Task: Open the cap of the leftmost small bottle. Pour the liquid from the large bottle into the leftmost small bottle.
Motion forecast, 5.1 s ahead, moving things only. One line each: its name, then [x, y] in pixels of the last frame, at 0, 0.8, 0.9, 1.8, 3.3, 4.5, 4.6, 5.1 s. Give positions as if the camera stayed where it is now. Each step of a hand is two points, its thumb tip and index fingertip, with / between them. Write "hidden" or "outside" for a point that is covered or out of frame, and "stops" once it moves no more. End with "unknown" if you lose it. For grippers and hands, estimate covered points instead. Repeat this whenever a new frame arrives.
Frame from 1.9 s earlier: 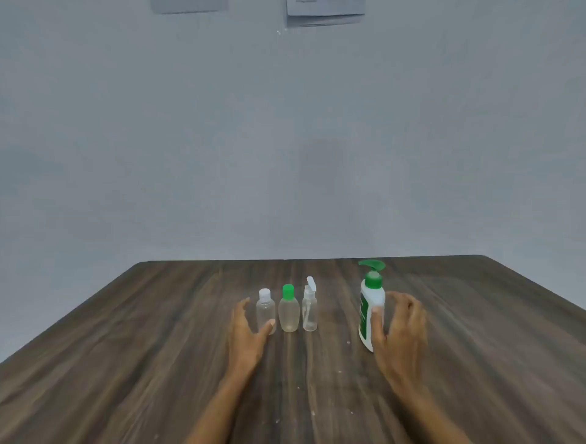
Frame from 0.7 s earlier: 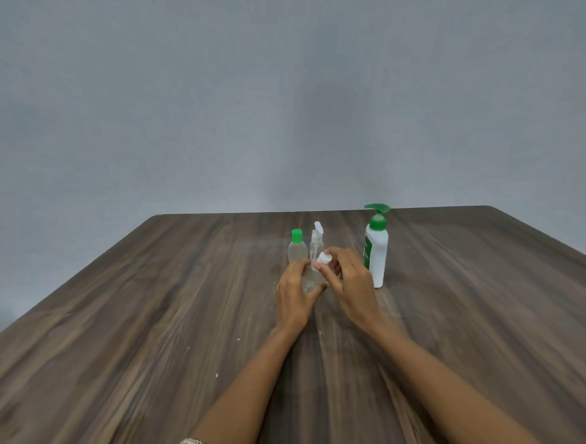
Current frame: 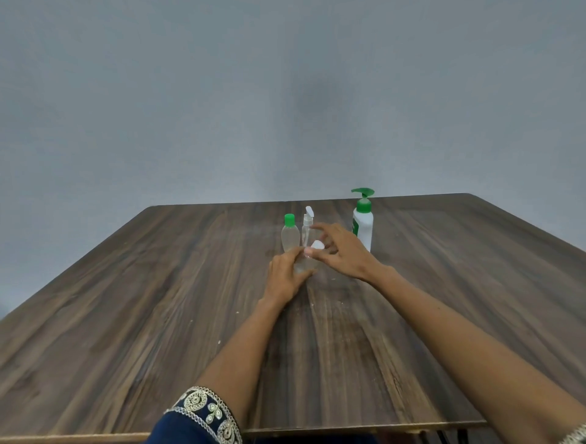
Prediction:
small clear plastic bottle: [306, 264] [308, 262] [308, 263] [293, 262] [307, 250] [320, 229] [319, 229] [315, 230]
small white screw cap: [318, 245] [320, 248] [320, 249] [320, 275] stops
large white bottle with green pump: [363, 229] [363, 229] [363, 229] [363, 229] [359, 257] [355, 257] stops
left hand: [317, 269]/[307, 249] [317, 271]/[308, 251] [316, 273]/[310, 252] [308, 267]/[293, 256] [323, 252]/[307, 243] [338, 234]/[322, 216] [337, 235]/[320, 215] [334, 233]/[315, 214]
right hand: [307, 247]/[309, 231] [325, 250]/[312, 248] [330, 247]/[314, 250] [312, 281]/[325, 269] [346, 233]/[354, 225] [340, 202]/[337, 234] [340, 202]/[338, 237] [335, 202]/[329, 237]

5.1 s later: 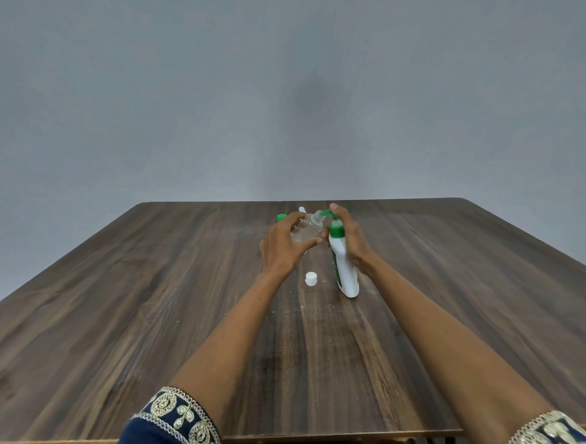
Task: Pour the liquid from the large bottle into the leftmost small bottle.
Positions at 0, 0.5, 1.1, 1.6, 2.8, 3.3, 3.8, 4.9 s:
small clear plastic bottle: [307, 231] [316, 231] [308, 235] [304, 234] [311, 237] [314, 237] [311, 238] [328, 237]
large white bottle with green pump: [343, 259] [347, 260] [343, 261] [342, 260] [344, 261] [346, 261] [345, 262] [358, 259]
left hand: [326, 234]/[307, 215] [336, 237]/[317, 217] [325, 241]/[309, 220] [319, 240]/[302, 220] [326, 248]/[311, 225] [329, 247]/[318, 224] [321, 247]/[312, 224] [338, 243]/[329, 221]
right hand: [327, 203]/[321, 238] [339, 208]/[330, 229] [332, 209]/[329, 234] [322, 208]/[317, 232] [335, 212]/[326, 220] [338, 209]/[326, 223] [335, 209]/[326, 220] [350, 206]/[340, 229]

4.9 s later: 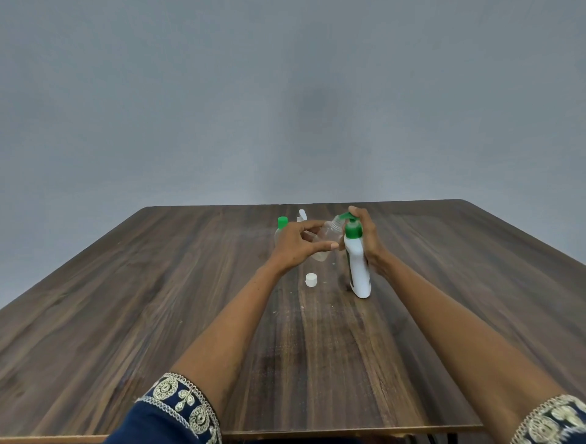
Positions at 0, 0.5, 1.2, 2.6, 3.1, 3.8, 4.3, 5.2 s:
small clear plastic bottle: [327, 238] [326, 238] [333, 241] [335, 239] [336, 237] [336, 236] [324, 239] [315, 249]
left hand: [337, 244]/[328, 223] [336, 243]/[326, 223] [343, 248]/[332, 226] [347, 242]/[334, 222] [347, 241]/[333, 222] [346, 241]/[337, 219] [339, 245]/[327, 224] [325, 254]/[314, 232]
right hand: [348, 208]/[339, 231] [347, 209]/[336, 225] [354, 213]/[349, 224] [356, 209]/[348, 220] [365, 209]/[358, 213] [363, 208]/[346, 219] [349, 211]/[342, 225] [335, 218]/[329, 231]

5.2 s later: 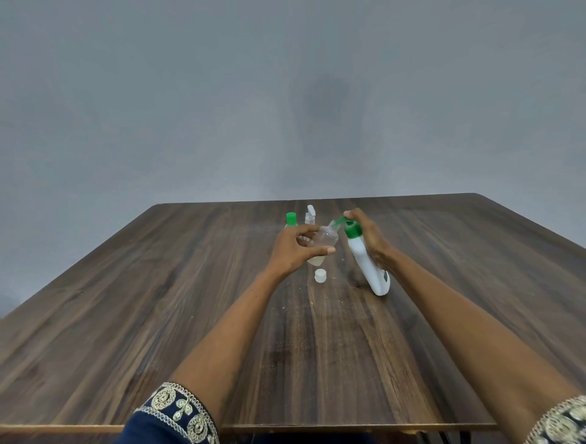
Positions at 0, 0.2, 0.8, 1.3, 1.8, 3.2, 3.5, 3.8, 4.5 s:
small clear plastic bottle: [323, 244] [322, 243] [320, 244] [317, 245] [317, 243] [311, 242] [309, 242] [309, 240] [308, 247]
large white bottle with green pump: [366, 259] [365, 259] [366, 261] [363, 263] [362, 261] [349, 262] [350, 263] [352, 262] [354, 265]
left hand: [333, 250]/[323, 228] [331, 248]/[319, 228] [331, 250]/[318, 230] [328, 249]/[315, 229] [327, 248]/[313, 228] [321, 249]/[308, 230] stops
right hand: [344, 213]/[337, 226] [341, 212]/[331, 221] [339, 213]/[331, 224] [337, 214]/[328, 222] [335, 212]/[329, 227] [328, 209]/[320, 226] [328, 210]/[321, 229] [329, 210]/[322, 227] [330, 214]/[327, 236]

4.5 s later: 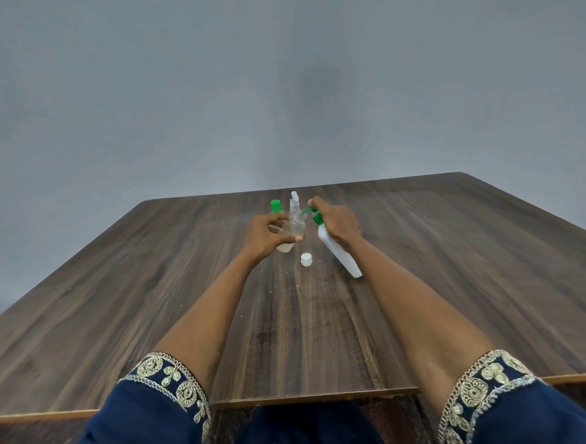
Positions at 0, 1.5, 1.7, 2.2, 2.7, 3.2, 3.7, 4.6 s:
left hand: [301, 236]/[288, 216] [306, 235]/[293, 215] [306, 235]/[292, 215] [308, 235]/[293, 216] [309, 236]/[295, 218] [308, 236]/[296, 217] [312, 235]/[301, 216] [313, 237]/[300, 218]
right hand: [310, 198]/[311, 221] [315, 197]/[321, 221] [314, 198]/[319, 223] [315, 197]/[318, 221] [317, 198]/[319, 221] [319, 198]/[325, 226] [318, 196]/[318, 215] [318, 197]/[315, 215]

